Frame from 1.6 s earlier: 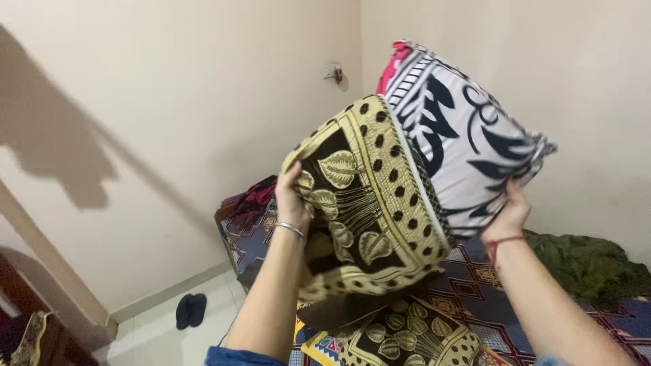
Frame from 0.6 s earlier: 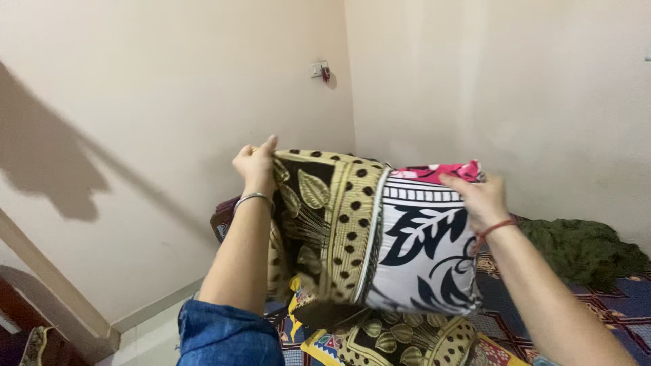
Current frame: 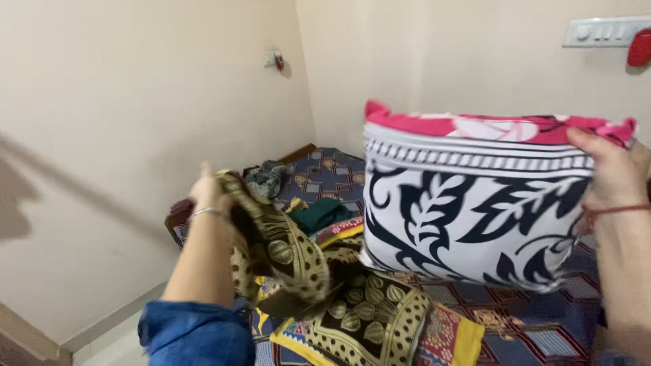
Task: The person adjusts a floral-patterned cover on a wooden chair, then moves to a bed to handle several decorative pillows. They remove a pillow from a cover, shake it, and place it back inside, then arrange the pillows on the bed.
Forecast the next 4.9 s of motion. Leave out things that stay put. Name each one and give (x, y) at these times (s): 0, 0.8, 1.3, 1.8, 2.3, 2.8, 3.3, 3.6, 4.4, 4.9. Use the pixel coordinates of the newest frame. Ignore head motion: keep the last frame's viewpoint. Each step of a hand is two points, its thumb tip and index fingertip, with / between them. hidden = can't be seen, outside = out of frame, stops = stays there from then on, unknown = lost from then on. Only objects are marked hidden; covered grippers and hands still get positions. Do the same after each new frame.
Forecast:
white pillow with black floral print and pink edge: (480, 198) (498, 221) (514, 298) outside outside (596, 150) (546, 89) (543, 91) (486, 121) (501, 121)
brown and gold leaf-patterned cushion cover: (275, 244) (316, 290) stops
left hand: (202, 163)/(213, 172) (428, 176)/(428, 224) (420, 237)/(423, 257) (469, 229)/(482, 256) (556, 162)/(569, 172) (564, 141)/(575, 157) (508, 74)/(518, 89) (514, 65)/(525, 77) (428, 104)/(444, 109) (495, 114)/(488, 112)
right hand: (572, 136)/(580, 116) (593, 171)/(600, 173) outside (586, 298)/(550, 277) outside (650, 84)/(623, 92) (582, 59)/(573, 61) (577, 63)/(596, 33) (502, 89)/(507, 96) (486, 70)/(497, 76)

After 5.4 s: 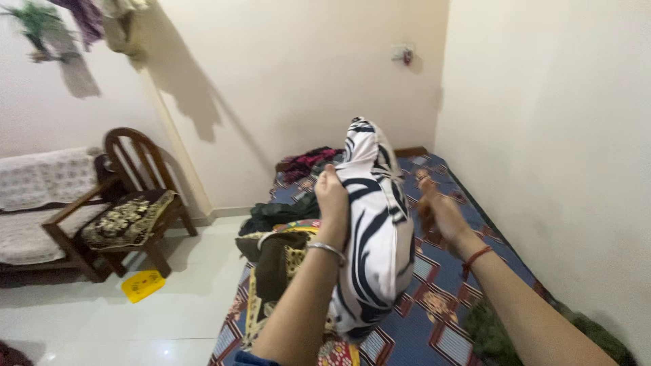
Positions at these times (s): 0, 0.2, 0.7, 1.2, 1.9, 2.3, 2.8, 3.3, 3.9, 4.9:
white pillow with black floral print and pink edge: (372, 229) (378, 236) (415, 233) (388, 246) (376, 241) (362, 302) (359, 250) (356, 204) (333, 190) (363, 266)
left hand: (328, 166)/(342, 178) (333, 167)/(343, 182) (339, 154)/(346, 169) (378, 207)/(396, 215) (307, 211)/(319, 222) (326, 231)/(345, 241) (320, 220)/(338, 225) (323, 195)/(340, 199) (279, 172)/(296, 164) (304, 240)/(328, 236)
right hand: (428, 183)/(414, 208) (403, 218)/(388, 233) (442, 171)/(434, 175) (407, 162)/(399, 176) (421, 211)/(417, 220) (423, 234)/(400, 259) (366, 218)/(357, 227) (361, 169)/(358, 181) (437, 140)/(410, 155) (418, 239)/(418, 240)

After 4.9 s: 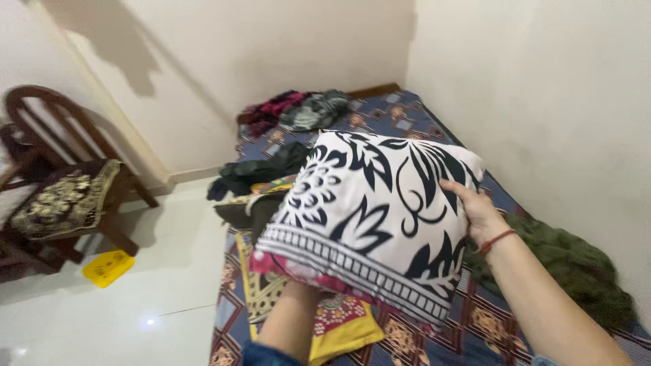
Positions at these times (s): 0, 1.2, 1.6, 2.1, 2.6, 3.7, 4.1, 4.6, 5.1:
white pillow with black floral print and pink edge: (371, 219) (445, 274) stops
left hand: (314, 202)/(337, 193) (417, 278)/(392, 256) (425, 280)/(399, 262) (411, 286)/(386, 271) (399, 277)/(374, 263) (403, 285)/(377, 274) (397, 295)/(368, 286) (399, 296)/(371, 289) (407, 295)/(382, 287)
right hand: (443, 184)/(437, 186) (478, 240)/(487, 201) (475, 228)/(503, 206) (435, 275)/(434, 246) (416, 262)/(410, 239) (461, 237)/(463, 220) (432, 266)/(421, 257) (417, 240)/(414, 221) (422, 216)/(424, 203)

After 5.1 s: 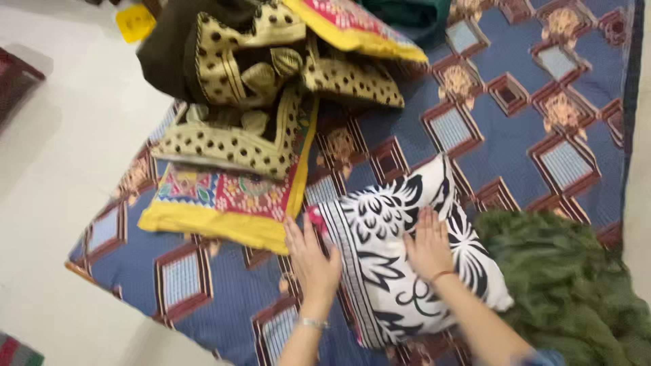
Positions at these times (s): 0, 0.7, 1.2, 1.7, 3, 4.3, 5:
white pillow with black floral print and pink edge: (407, 254) (407, 254) (407, 254) (407, 254) (378, 262) (378, 272) (378, 272)
left hand: (333, 244)/(306, 217) (324, 230)/(294, 200) (297, 231)/(283, 190) (299, 197)/(275, 162) (245, 266)/(209, 222) (281, 288)/(247, 268) (282, 278)/(243, 260)
right hand: (432, 163)/(461, 145) (489, 225)/(524, 204) (363, 212)/(380, 180) (395, 230)/(410, 200) (400, 242)/(406, 220) (352, 270)/(348, 232) (343, 202)/(348, 176)

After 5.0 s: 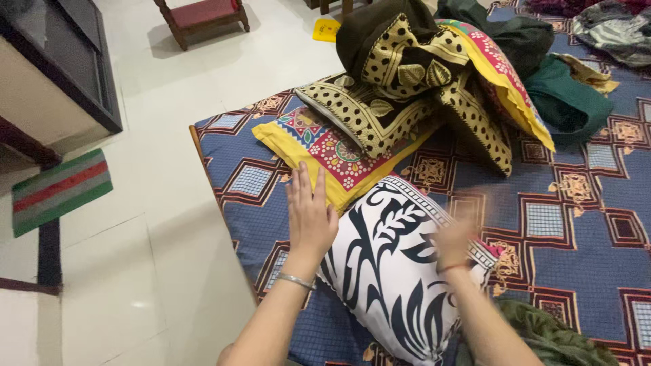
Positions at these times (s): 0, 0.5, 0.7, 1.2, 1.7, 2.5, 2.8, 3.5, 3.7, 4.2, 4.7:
white pillow with black floral print and pink edge: (402, 266) (402, 266) (402, 266) (402, 266) (402, 266) (402, 266) (402, 266) (403, 266) (398, 266) (400, 231) (378, 236)
left hand: (330, 203)/(317, 166) (341, 182)/(346, 147) (347, 188)/(356, 153) (378, 245)/(355, 212) (402, 232)/(387, 200) (379, 273)/(368, 237) (379, 239)/(351, 210) (388, 241)/(373, 219) (383, 224)/(376, 219) (383, 187)/(376, 208) (364, 205)/(357, 223)
right hand: (411, 189)/(425, 177) (376, 220)/(388, 201) (403, 207)/(426, 181) (413, 246)/(438, 217) (432, 212)/(438, 205) (428, 261)/(446, 233) (433, 209)/(458, 183) (460, 195)/(469, 198) (431, 234)/(440, 233) (393, 201)/(400, 198) (386, 215)/(404, 233)

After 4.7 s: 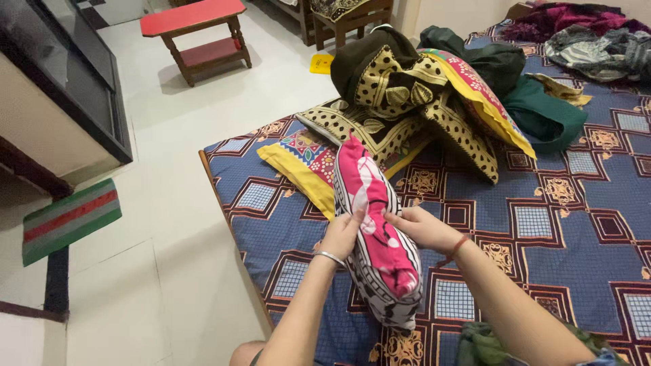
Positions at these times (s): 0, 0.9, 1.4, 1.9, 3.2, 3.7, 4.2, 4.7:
white pillow with black floral print and pink edge: (376, 236) (366, 241) (376, 212) (371, 217) (386, 216) (381, 222) (392, 195) (390, 226)
left hand: (362, 209)/(357, 228) (336, 194)/(338, 208) (321, 166)/(324, 186) (346, 204)/(352, 212) (366, 179)/(365, 188) (345, 190)/(337, 192) (345, 175)/(348, 176) (368, 207)/(362, 227)
right hand: (383, 216)/(400, 234) (367, 206)/(362, 216) (417, 169)/(412, 179) (414, 211)/(408, 218) (431, 183)/(425, 208) (417, 187)/(413, 193) (434, 165)/(431, 172) (414, 211)/(414, 228)

